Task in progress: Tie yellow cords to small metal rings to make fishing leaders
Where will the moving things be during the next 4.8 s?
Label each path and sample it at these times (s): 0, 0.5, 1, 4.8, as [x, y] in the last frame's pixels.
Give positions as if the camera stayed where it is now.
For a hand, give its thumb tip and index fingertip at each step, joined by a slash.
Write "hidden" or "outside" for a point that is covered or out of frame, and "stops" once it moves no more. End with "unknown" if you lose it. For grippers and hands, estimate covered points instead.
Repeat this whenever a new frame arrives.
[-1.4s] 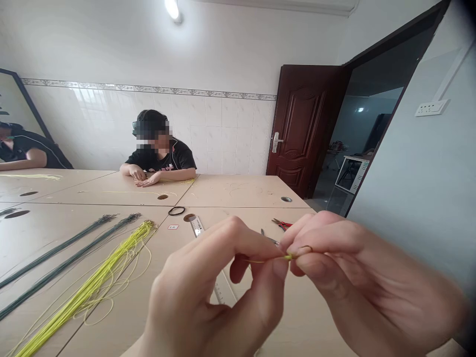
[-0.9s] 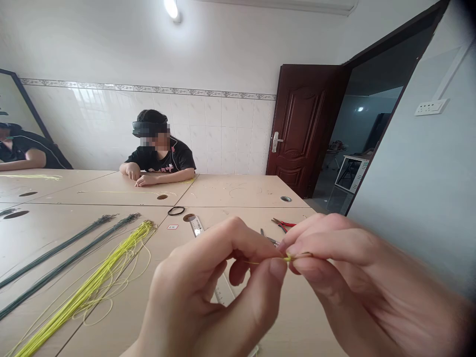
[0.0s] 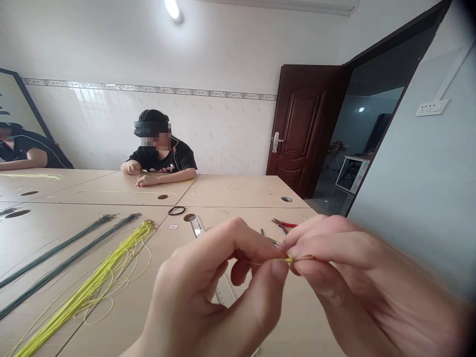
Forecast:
yellow cord with metal ring: [289, 260] [290, 261] [291, 260] [339, 263]
right hand: [296, 263]/[294, 270] [296, 261]/[290, 272] [292, 259]/[291, 268] [226, 261]/[228, 263]

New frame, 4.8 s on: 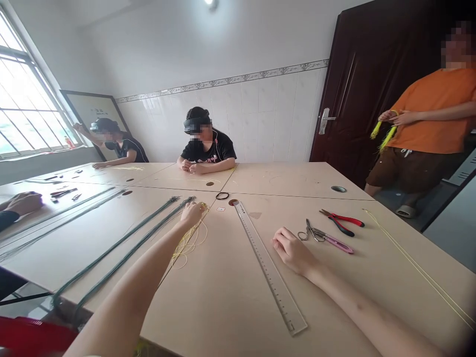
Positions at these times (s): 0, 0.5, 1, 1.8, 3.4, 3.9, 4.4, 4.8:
yellow cord with metal ring: hidden hidden hidden [189, 198] [283, 277] [300, 242] [340, 275] [346, 250]

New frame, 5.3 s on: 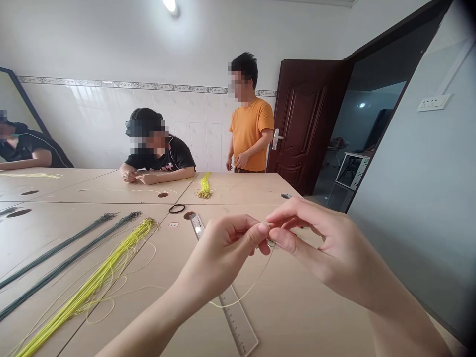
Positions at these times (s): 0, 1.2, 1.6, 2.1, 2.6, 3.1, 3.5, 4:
yellow cord with metal ring: [271, 246] [280, 239] [270, 232] [269, 224] stops
left hand: [271, 223]/[266, 256] [285, 234]/[283, 249] [272, 224]/[270, 241] [266, 225]/[267, 241] [261, 229]/[264, 244] [267, 221]/[266, 241] [270, 222]/[267, 244] [273, 225]/[270, 246]
right hand: [274, 231]/[268, 235] [281, 218]/[281, 238] [283, 203]/[277, 214] [273, 222]/[271, 232] [277, 226]/[273, 234] [276, 228]/[272, 222] [277, 228]/[275, 229] [277, 227]/[279, 234]

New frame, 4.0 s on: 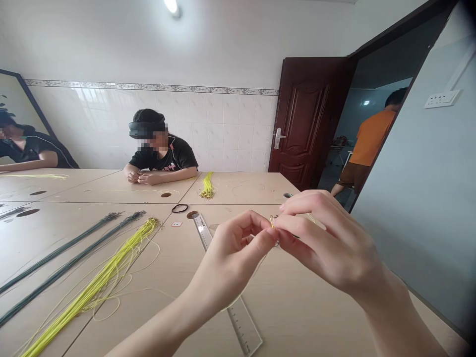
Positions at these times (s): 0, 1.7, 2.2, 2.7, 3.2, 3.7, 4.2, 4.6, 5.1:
yellow cord with metal ring: [272, 226] [120, 155] [132, 166] [208, 197] [244, 223] [261, 241] [273, 255] [277, 265] [277, 270]
clear plastic ruler: [236, 307] [236, 307] [236, 307] [399, 262] [388, 241] [382, 255] [383, 266] [382, 269] [382, 271]
left hand: [276, 225]/[273, 246] [138, 164]/[120, 171] [153, 166]/[137, 189] [213, 195]/[212, 219] [248, 223]/[249, 246] [265, 238]/[268, 260] [281, 264]/[281, 276] [279, 269]/[288, 286] [284, 277]/[294, 294]

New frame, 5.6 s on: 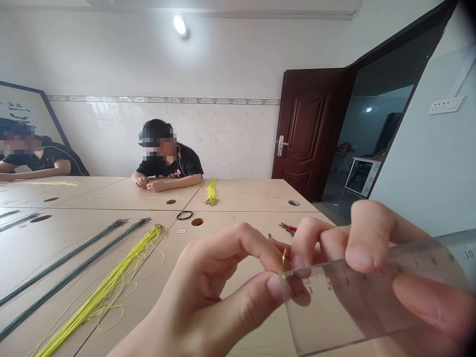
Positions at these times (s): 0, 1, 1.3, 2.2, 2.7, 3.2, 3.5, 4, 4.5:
yellow cord with metal ring: [283, 275] [285, 281] [285, 283] [286, 287] [286, 289] [285, 288] [284, 288] [283, 288] [279, 270]
clear plastic ruler: [394, 286] [393, 291] [393, 293] [392, 294] [393, 295] [393, 296] [393, 297] [393, 297] [393, 279]
left hand: [289, 285]/[291, 305] [283, 284]/[285, 302] [288, 289]/[293, 305] [286, 292]/[288, 309] [282, 295]/[282, 311] [301, 301]/[289, 300] unknown

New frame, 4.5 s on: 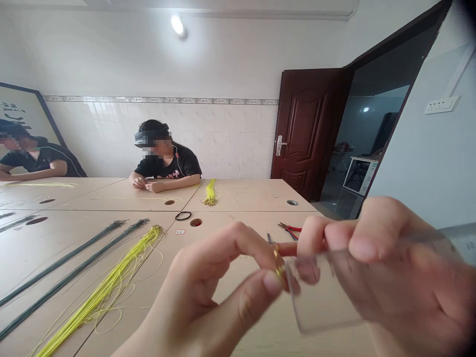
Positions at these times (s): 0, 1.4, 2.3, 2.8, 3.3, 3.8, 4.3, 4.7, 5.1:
yellow cord with metal ring: [280, 271] [253, 227] [292, 238] [286, 233] [270, 234] [270, 237] [271, 242] [282, 256] [284, 259]
clear plastic ruler: [394, 278] [238, 292] [224, 256] stops
left hand: [274, 265]/[276, 283] [247, 232]/[252, 246] [282, 305]/[280, 329] unknown
right hand: [432, 231]/[376, 253] [233, 254]/[245, 260] [295, 192]/[295, 197] [297, 196]/[294, 204] [277, 231]/[279, 238] [275, 241]/[277, 245] [289, 252]/[280, 249] [284, 246]/[288, 273] [286, 253]/[295, 278]

